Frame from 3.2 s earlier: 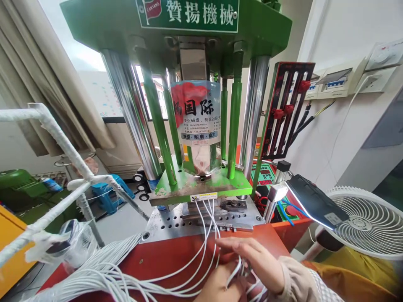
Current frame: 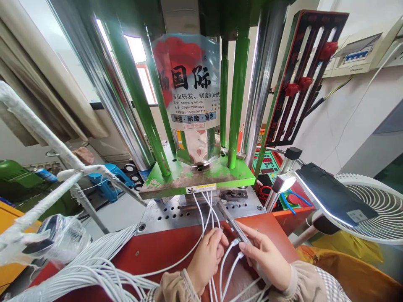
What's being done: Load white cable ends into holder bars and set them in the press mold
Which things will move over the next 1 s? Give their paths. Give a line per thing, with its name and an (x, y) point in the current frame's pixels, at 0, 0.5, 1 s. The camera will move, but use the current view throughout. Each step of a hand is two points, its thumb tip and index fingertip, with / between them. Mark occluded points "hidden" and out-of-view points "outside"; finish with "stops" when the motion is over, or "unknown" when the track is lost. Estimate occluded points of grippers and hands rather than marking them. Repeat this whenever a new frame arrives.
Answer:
left hand: (222, 224)/(226, 243) (228, 235)/(229, 253) (217, 223)/(236, 238)
right hand: (239, 241)/(231, 221) (238, 255)/(233, 226) (244, 240)/(236, 217)

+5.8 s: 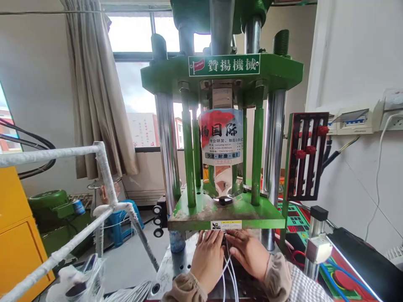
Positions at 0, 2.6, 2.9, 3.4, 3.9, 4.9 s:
metal holder bar: hidden (264, 295) (264, 295) (252, 296) outside outside
bunch of white cables: (229, 270) (233, 282) stops
left hand: (221, 246)/(226, 232) outside outside outside outside outside
right hand: (230, 247)/(225, 235) outside outside outside outside/(255, 299) outside

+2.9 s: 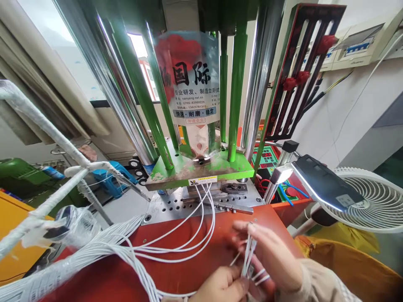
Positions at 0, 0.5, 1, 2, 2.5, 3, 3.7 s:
metal holder bar: (232, 210) (225, 210) (235, 225) (231, 224) (236, 223) (234, 223) (235, 226)
bunch of white cables: (248, 258) (228, 229) (221, 234) (222, 246) (224, 253) stops
left hand: (255, 275)/(256, 297) (233, 227)/(236, 236) (231, 231)/(230, 244) (232, 229)/(230, 248) (221, 217)/(223, 227) (226, 222)/(226, 236) (214, 214)/(215, 231)
right hand: (245, 233)/(232, 235) (231, 214)/(230, 213) (235, 217)/(226, 212) (234, 241)/(222, 215) (234, 236)/(227, 215) (232, 232)/(226, 213) (235, 236)/(226, 216)

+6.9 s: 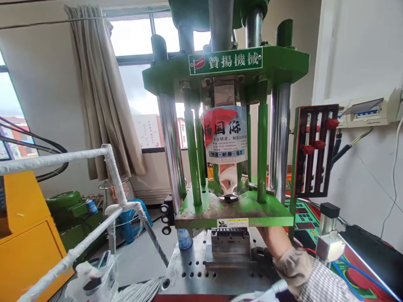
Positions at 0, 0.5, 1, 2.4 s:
bunch of white cables: hidden outside outside (235, 261)

